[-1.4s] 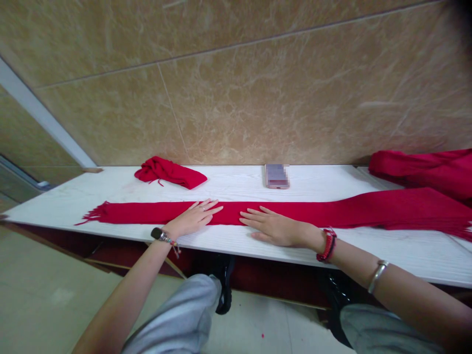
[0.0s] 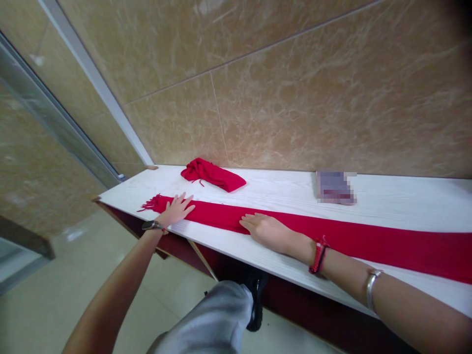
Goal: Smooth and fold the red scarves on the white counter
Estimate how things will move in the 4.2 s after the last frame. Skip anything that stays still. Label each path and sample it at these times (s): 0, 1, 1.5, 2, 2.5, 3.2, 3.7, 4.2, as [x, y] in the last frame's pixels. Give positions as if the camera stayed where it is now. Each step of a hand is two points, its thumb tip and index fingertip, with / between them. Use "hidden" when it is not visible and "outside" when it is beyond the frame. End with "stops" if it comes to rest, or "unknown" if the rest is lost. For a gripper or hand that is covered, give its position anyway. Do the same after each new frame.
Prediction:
left hand: [198, 209]/[201, 201] [208, 229]/[210, 229] [202, 215]/[200, 202] [199, 211]/[189, 200] unknown
right hand: [250, 229]/[239, 224] [250, 240]/[237, 238] [268, 243]/[249, 237] [236, 232]/[234, 216] [285, 234]/[281, 215] [395, 245]/[384, 225] outside [398, 265]/[379, 246]

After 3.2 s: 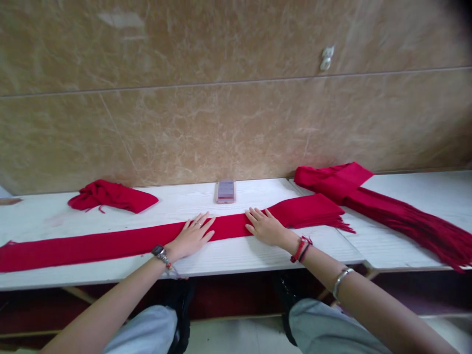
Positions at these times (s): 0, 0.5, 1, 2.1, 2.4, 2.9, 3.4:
long red fringed scarf: [221, 227] [221, 227] [221, 227] [209, 229] [215, 216] [288, 180] [298, 201]
right hand: [248, 226]/[246, 215] [312, 208]/[304, 206] [243, 238]/[237, 230] [227, 234]/[227, 236] [232, 222]/[229, 222] [325, 168]/[309, 163] [335, 201]/[323, 195]

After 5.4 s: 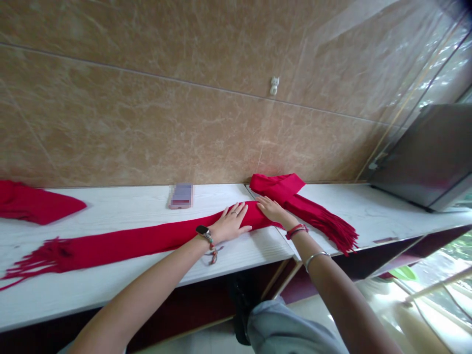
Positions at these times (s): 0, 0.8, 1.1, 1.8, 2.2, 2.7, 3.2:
long red fringed scarf: [192, 231] [178, 236] [182, 235] [174, 237] [164, 240] stops
left hand: [251, 228]/[247, 207] [141, 256]/[152, 248] unknown
right hand: [259, 207]/[255, 202] [196, 243]/[187, 234] [216, 232]/[201, 229] [219, 238]/[205, 233] [204, 241]/[197, 231] [186, 246]/[182, 230] [147, 254]/[146, 235]

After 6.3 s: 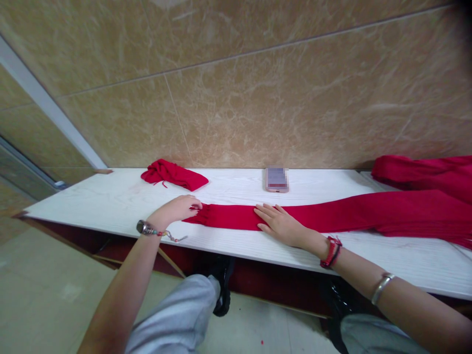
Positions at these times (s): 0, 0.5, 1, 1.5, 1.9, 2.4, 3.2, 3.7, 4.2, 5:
long red fringed scarf: [305, 218] [310, 217] [310, 217] [310, 217] [310, 217] [310, 217] [294, 213] [287, 214] [288, 213] [296, 202]

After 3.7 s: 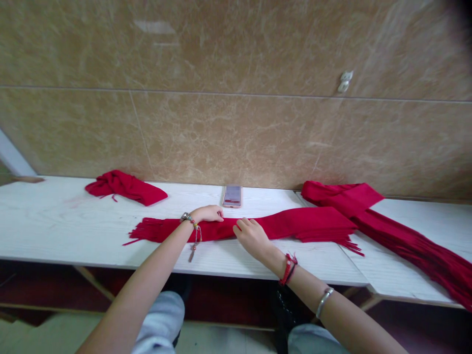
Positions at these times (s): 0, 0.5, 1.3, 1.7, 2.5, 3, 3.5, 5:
long red fringed scarf: [232, 228] [233, 227] [238, 218] [303, 199] [317, 217] [319, 219] [322, 221] [305, 220]
left hand: [221, 221]/[222, 222] [226, 220]/[225, 222] [241, 207]/[244, 205] [316, 168]/[320, 163] [305, 220]/[313, 210] [313, 221]/[312, 209] [319, 225]/[316, 213] [248, 225]/[253, 221]
right hand: [238, 234]/[237, 233] [239, 235]/[237, 235] [251, 224]/[244, 221] [341, 186]/[316, 174] [351, 220]/[335, 210] [357, 222]/[340, 212] [361, 225]/[337, 211] unknown

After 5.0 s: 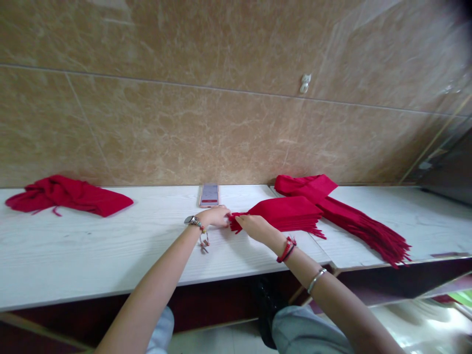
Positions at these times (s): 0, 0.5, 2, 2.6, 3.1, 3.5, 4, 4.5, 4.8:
long red fringed scarf: [279, 213] [280, 214] [287, 216] [289, 215] [293, 213] [287, 211] stops
left hand: [227, 225]/[231, 221] [230, 218]/[231, 221] [277, 218]/[277, 204] [279, 214]/[275, 207] [277, 206]/[283, 201] [267, 193]/[273, 187] [268, 191]/[269, 194] [264, 190]/[267, 192] [266, 200]/[270, 198]

